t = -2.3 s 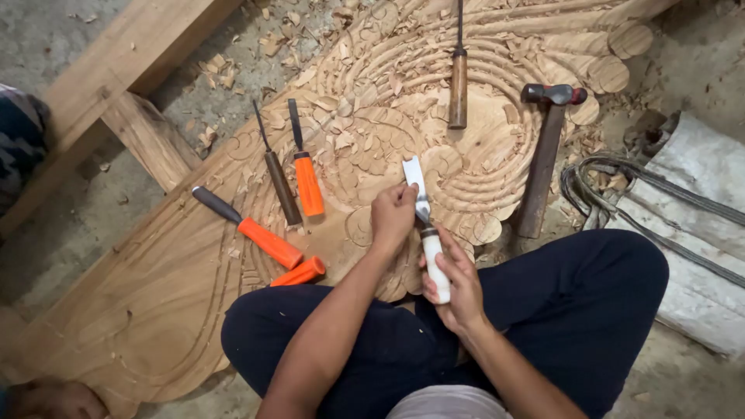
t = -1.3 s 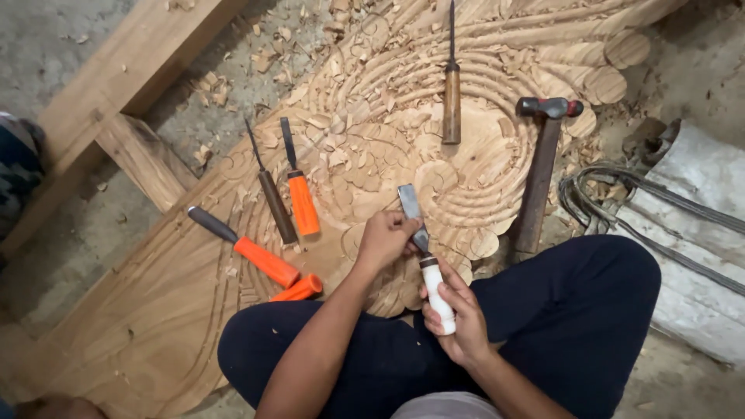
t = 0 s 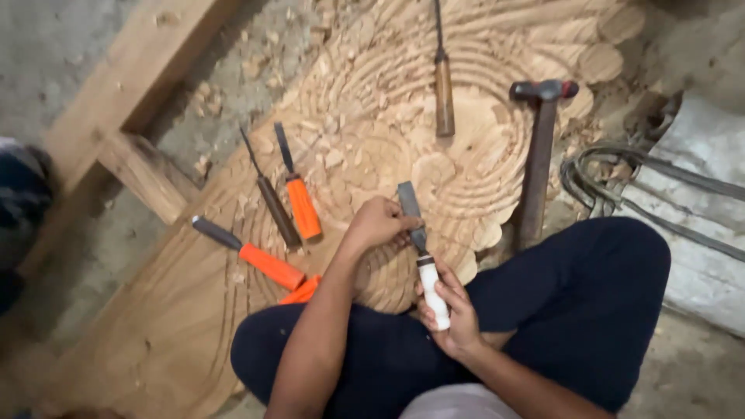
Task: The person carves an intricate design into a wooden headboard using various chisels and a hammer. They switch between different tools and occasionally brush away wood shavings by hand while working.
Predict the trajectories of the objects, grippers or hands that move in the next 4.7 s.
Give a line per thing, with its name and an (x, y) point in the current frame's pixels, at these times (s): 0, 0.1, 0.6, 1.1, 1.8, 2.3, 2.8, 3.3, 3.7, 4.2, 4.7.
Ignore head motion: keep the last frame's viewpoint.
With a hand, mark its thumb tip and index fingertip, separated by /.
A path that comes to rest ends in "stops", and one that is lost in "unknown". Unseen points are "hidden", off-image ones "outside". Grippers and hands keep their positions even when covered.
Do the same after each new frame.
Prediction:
white-handled wide chisel: (423, 255) (421, 256) (416, 251) (388, 189) (419, 257) (414, 248) (412, 253) (418, 245) (417, 237) (432, 205) (416, 253)
left hand: (420, 223)/(410, 232) (419, 223)/(411, 232) (414, 213)/(410, 222) (374, 148)/(381, 162) (416, 220)/(409, 225) (417, 206)/(415, 212) (412, 211)/(406, 217) (417, 204)/(409, 213) (415, 194)/(412, 204) (389, 178)/(388, 183) (410, 214)/(404, 221)
right hand: (437, 283)/(429, 260) (437, 284)/(429, 255) (430, 278)/(423, 248) (402, 224)/(404, 196) (433, 284)/(425, 255) (424, 274)/(419, 244) (423, 282)/(421, 247) (428, 272)/(422, 240) (428, 263)/(423, 234) (442, 241)/(444, 203) (428, 277)/(423, 249)

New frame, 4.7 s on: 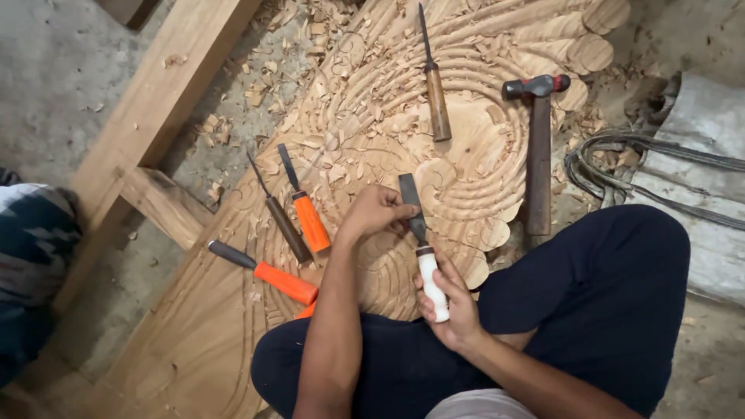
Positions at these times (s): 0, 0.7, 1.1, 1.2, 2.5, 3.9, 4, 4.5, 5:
white-handled wide chisel: (424, 247) (425, 238) (425, 231) (430, 246) (328, 179) (419, 228) (419, 226) (416, 216) (355, 195)
left hand: (415, 208)/(410, 215) (415, 199)/(410, 206) (411, 190)/(410, 195) (417, 202)/(413, 208) (295, 149)/(302, 150) (412, 189)/(403, 203) (412, 188)/(404, 202) (403, 176)/(399, 191) (329, 163)/(332, 168)
right hand: (437, 270)/(431, 242) (437, 262)/(430, 234) (436, 261)/(431, 231) (441, 267)/(433, 238) (353, 212)/(344, 173) (419, 265)/(432, 224) (421, 264)/(432, 223) (418, 252)/(427, 212) (372, 230)/(371, 188)

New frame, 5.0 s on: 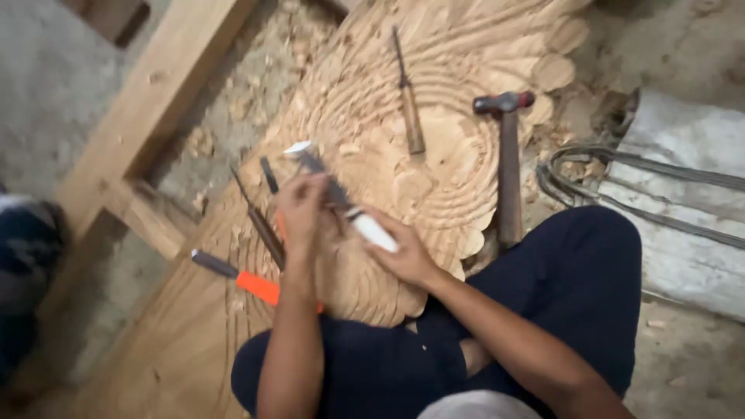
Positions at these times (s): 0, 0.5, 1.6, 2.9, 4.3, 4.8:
white-handled wide chisel: (347, 207) (413, 231) (299, 181) (426, 243) (415, 230) (415, 249)
left hand: (320, 175)/(323, 180) (402, 192)/(394, 207) (264, 151)/(275, 162) (404, 194)/(400, 213) (389, 176)/(391, 194) (413, 202)/(416, 217)
right hand: (364, 242)/(362, 200) (417, 268)/(425, 229) (330, 219)/(320, 182) (444, 270)/(434, 241) (430, 252)/(419, 223) (407, 295)/(425, 248)

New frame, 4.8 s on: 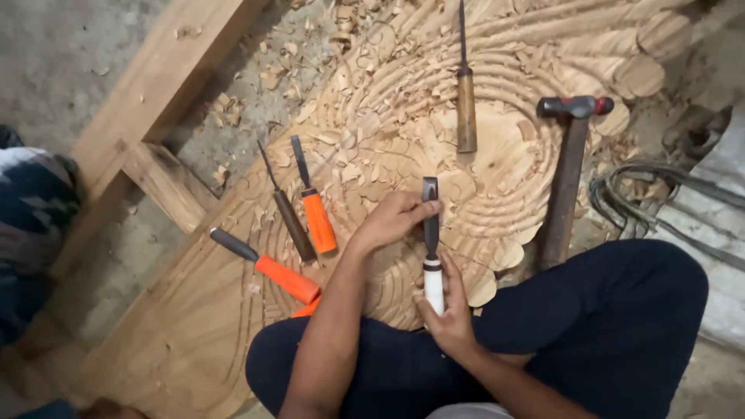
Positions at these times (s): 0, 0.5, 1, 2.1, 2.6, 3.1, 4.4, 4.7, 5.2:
white-handled wide chisel: (432, 254) (426, 247) (425, 237) (422, 244) (429, 245) (425, 227) (436, 227) stops
left hand: (437, 206)/(437, 221) (432, 201)/(417, 216) (425, 184)/(418, 200) (423, 204)/(413, 210) (424, 204)/(412, 214) (415, 186)/(411, 196) (423, 195)/(416, 203) (425, 193)/(415, 204) (423, 188)/(416, 201)
right hand: (419, 299)/(442, 253) (416, 288)/(438, 250) (417, 276)/(436, 235) (418, 283)/(436, 242) (427, 284)/(440, 242) (429, 267)/(436, 224) (441, 265)/(448, 221) (445, 264)/(449, 222) (444, 259)/(447, 214)

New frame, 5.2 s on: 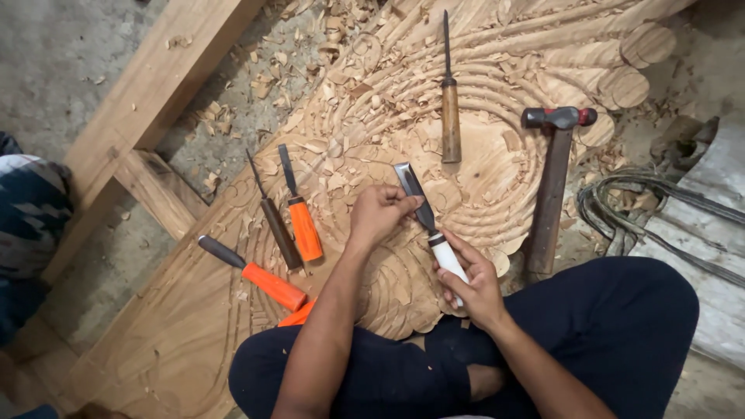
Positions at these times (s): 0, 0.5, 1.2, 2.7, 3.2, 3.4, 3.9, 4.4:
white-handled wide chisel: (433, 235) (427, 224) (408, 214) (438, 213) (425, 196) (479, 170) (493, 158) (497, 166)
left hand: (420, 200)/(412, 213) (409, 188)/(405, 200) (371, 182)/(377, 182) (417, 178)/(411, 189) (389, 166)/(392, 172) (398, 165)/(396, 138) (422, 182)/(418, 151) (378, 147)/(372, 119)
right hand: (439, 274)/(443, 227) (434, 259)/(437, 217) (439, 250)/(438, 219) (450, 245)/(448, 207) (441, 230)/(438, 194) (475, 219)/(492, 174) (484, 205)/(495, 169) (487, 214)/(493, 184)

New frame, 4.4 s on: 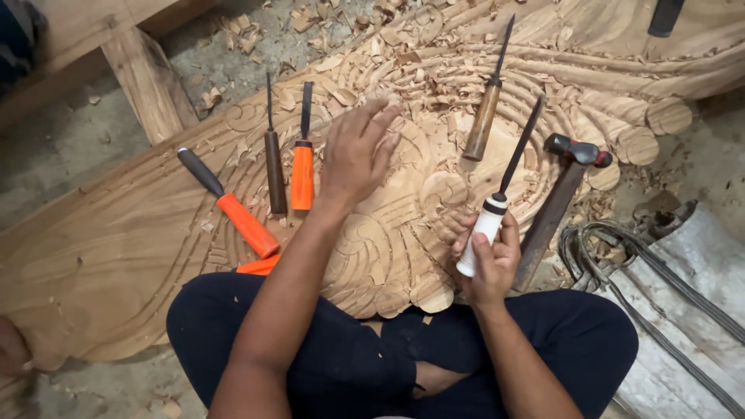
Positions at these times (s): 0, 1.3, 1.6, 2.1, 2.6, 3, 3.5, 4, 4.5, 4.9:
white-handled wide chisel: (501, 193) (415, 246) (415, 244) (416, 231) (427, 253) (427, 231) (426, 235) (413, 230) (427, 255) (427, 247)
left hand: (400, 137)/(403, 109) (413, 194)/(406, 206) (409, 176)/(409, 188) (413, 178)/(408, 188) (427, 205)/(413, 214) (422, 186)/(415, 197) (422, 181)/(414, 194) (393, 165)/(400, 172) (424, 200)/(412, 214) (423, 196)/(414, 211)
right hand: (479, 233)/(490, 209) (428, 271)/(416, 254) (430, 271)/(414, 273) (429, 255)/(418, 233) (441, 280)/(429, 273) (444, 255)/(427, 266) (445, 257)/(429, 261) (428, 260)/(423, 225) (441, 281)/(432, 253) (441, 276)/(431, 248)

